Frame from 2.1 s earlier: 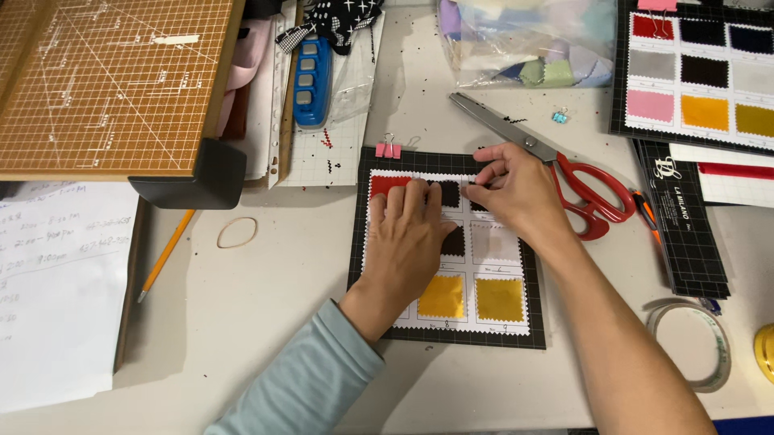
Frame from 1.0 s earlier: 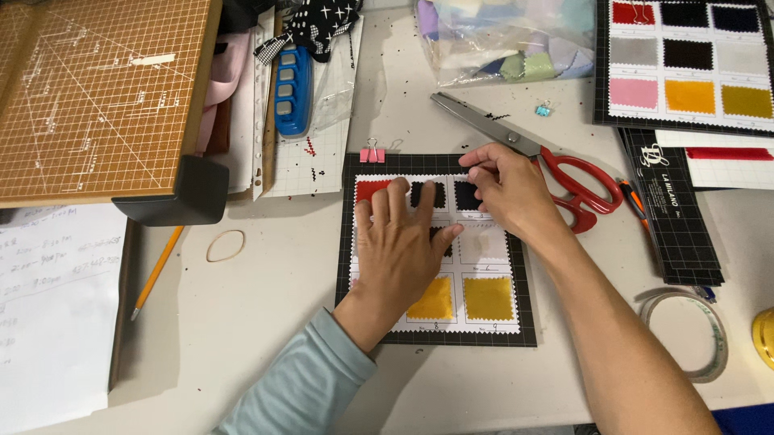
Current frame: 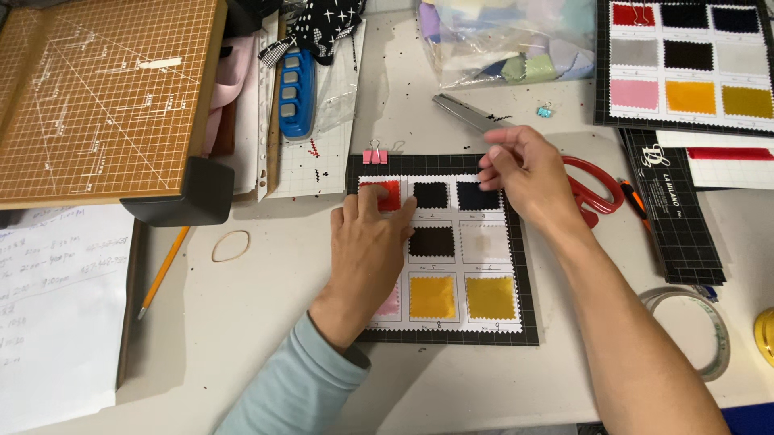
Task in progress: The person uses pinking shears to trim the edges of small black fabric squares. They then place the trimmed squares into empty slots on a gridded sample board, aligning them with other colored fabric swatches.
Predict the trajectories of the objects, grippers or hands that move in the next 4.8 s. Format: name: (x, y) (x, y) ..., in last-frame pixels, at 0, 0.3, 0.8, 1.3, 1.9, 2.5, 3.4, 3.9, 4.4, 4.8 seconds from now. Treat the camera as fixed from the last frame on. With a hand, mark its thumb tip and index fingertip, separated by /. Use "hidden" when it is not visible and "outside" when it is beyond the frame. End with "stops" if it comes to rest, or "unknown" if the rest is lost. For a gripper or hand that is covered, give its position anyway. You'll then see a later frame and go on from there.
left hand: (404, 228)/(410, 206) (403, 231)/(411, 209) (402, 233)/(409, 209) (354, 222)/(364, 193) (410, 239)/(397, 199) (405, 241)/(398, 198) (404, 246)/(413, 206) (402, 246)/(414, 210) stops
right hand: (497, 150)/(489, 139) (475, 137)/(482, 95) (451, 154)/(433, 148) (459, 153)/(453, 143) (475, 168)/(457, 146) (460, 215)/(447, 168) (457, 188)/(450, 191) (458, 195)/(442, 193) (466, 207)/(453, 206) (468, 204)/(450, 197)

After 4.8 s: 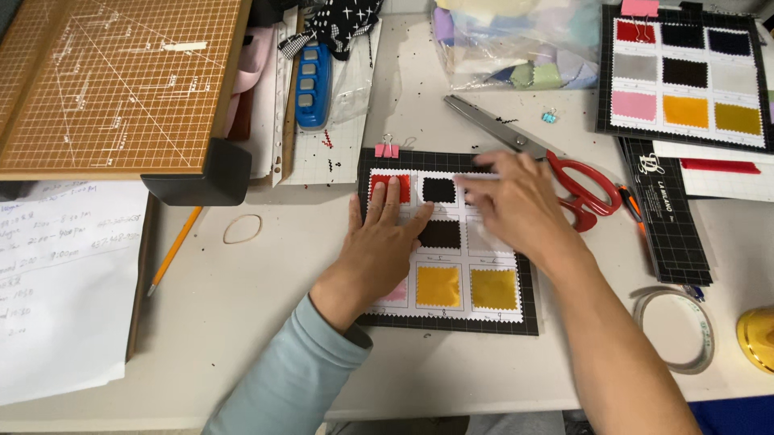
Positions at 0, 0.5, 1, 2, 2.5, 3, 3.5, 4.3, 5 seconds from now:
black gridded sample board with fabric swatches and pink clip: (443, 239) (443, 239) (442, 240) (444, 237) (446, 235) (445, 230) (449, 231) (446, 220) (445, 216)
left hand: (411, 241)/(429, 206) (410, 240)/(428, 206) (364, 190)/(370, 177) (371, 193)/(352, 162) (396, 190)/(381, 166) (396, 188)/(384, 154) (394, 205)/(396, 162) (384, 200)/(385, 139) (391, 166)/(384, 134)
right hand: (478, 200)/(460, 192) (472, 203)/(452, 192) (516, 173)/(518, 141) (524, 171)/(544, 139) (526, 162)/(550, 133) (386, 234)/(379, 170) (396, 237)/(383, 172) (539, 139)/(552, 124) (519, 147)/(520, 139)

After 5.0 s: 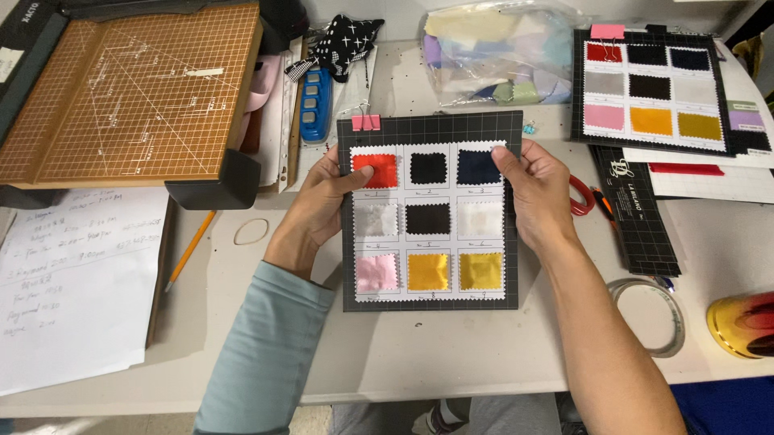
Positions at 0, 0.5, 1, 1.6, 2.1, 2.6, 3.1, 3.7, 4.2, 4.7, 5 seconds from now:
black gridded sample board with fabric swatches and pink clip: (429, 213) (428, 212) (429, 212) (421, 233) (421, 241) stops
left hand: (381, 170)/(375, 142) (365, 160)/(367, 136) (364, 160)/(364, 133) (364, 188)/(335, 155) (419, 214)/(428, 201) (444, 231)/(450, 214) (439, 246)/(450, 222) (436, 250)/(449, 225) (431, 221)/(425, 198) stops
right hand: (493, 152)/(493, 145) (510, 143)/(499, 137) (510, 145)/(497, 139) (489, 173)/(491, 168) (485, 192)/(494, 174) (493, 209)/(481, 206) (483, 201)/(455, 192) (500, 199)/(484, 196) (499, 195)/(493, 192) (500, 194)/(492, 192) (495, 192)/(488, 189)

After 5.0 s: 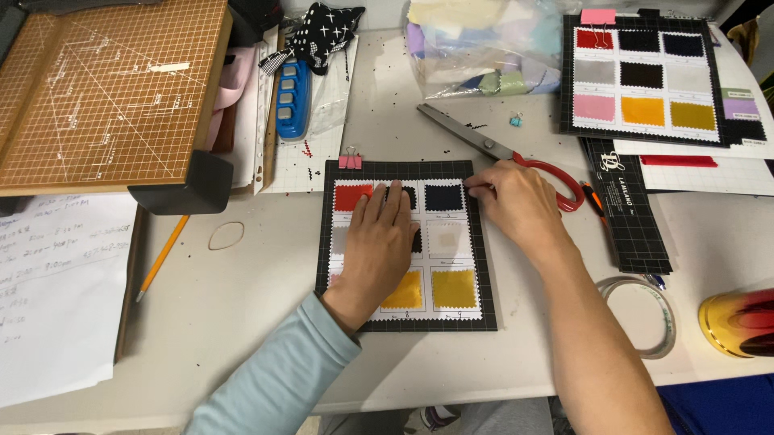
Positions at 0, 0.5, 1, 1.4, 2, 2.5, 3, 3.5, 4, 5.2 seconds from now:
left hand: (412, 224)/(407, 198) (415, 235)/(431, 205) (412, 242)/(436, 214) (413, 228)/(421, 199) (428, 230)/(422, 199) (425, 230)/(421, 199) (426, 231)/(421, 199) (423, 229)/(421, 199) (427, 202)/(433, 177) (422, 200)/(422, 185)
right hand: (479, 190)/(472, 186) (469, 181)/(463, 183) (470, 182)/(462, 181) (458, 188)/(458, 183) (439, 195)/(442, 178) (439, 187)/(434, 185) (438, 185)/(437, 184) (448, 195)/(442, 182) (454, 192)/(450, 175) (438, 187)/(435, 187)

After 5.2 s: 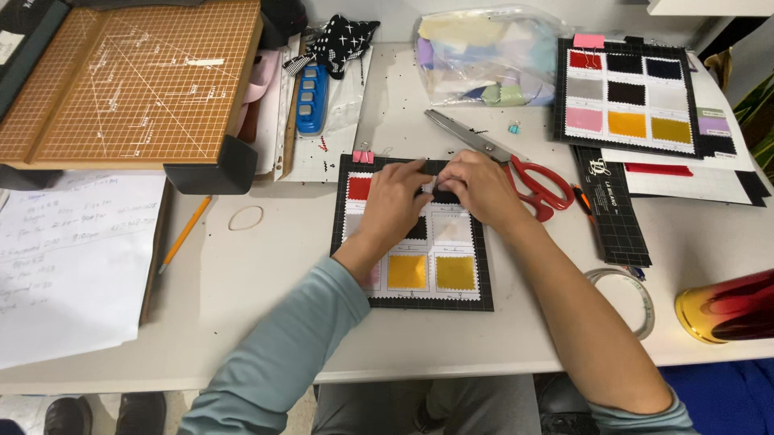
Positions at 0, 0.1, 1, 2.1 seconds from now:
dark navy fabric square with pinked edges: (447, 193) (449, 194) (454, 198) (424, 165)
left hand: (430, 193)/(430, 179) (429, 197)/(430, 181) (429, 201)/(430, 180) (419, 169)/(417, 162)
right hand: (445, 183)/(441, 183) (443, 183)/(444, 183) (460, 195)/(454, 198) (434, 161)/(431, 161)

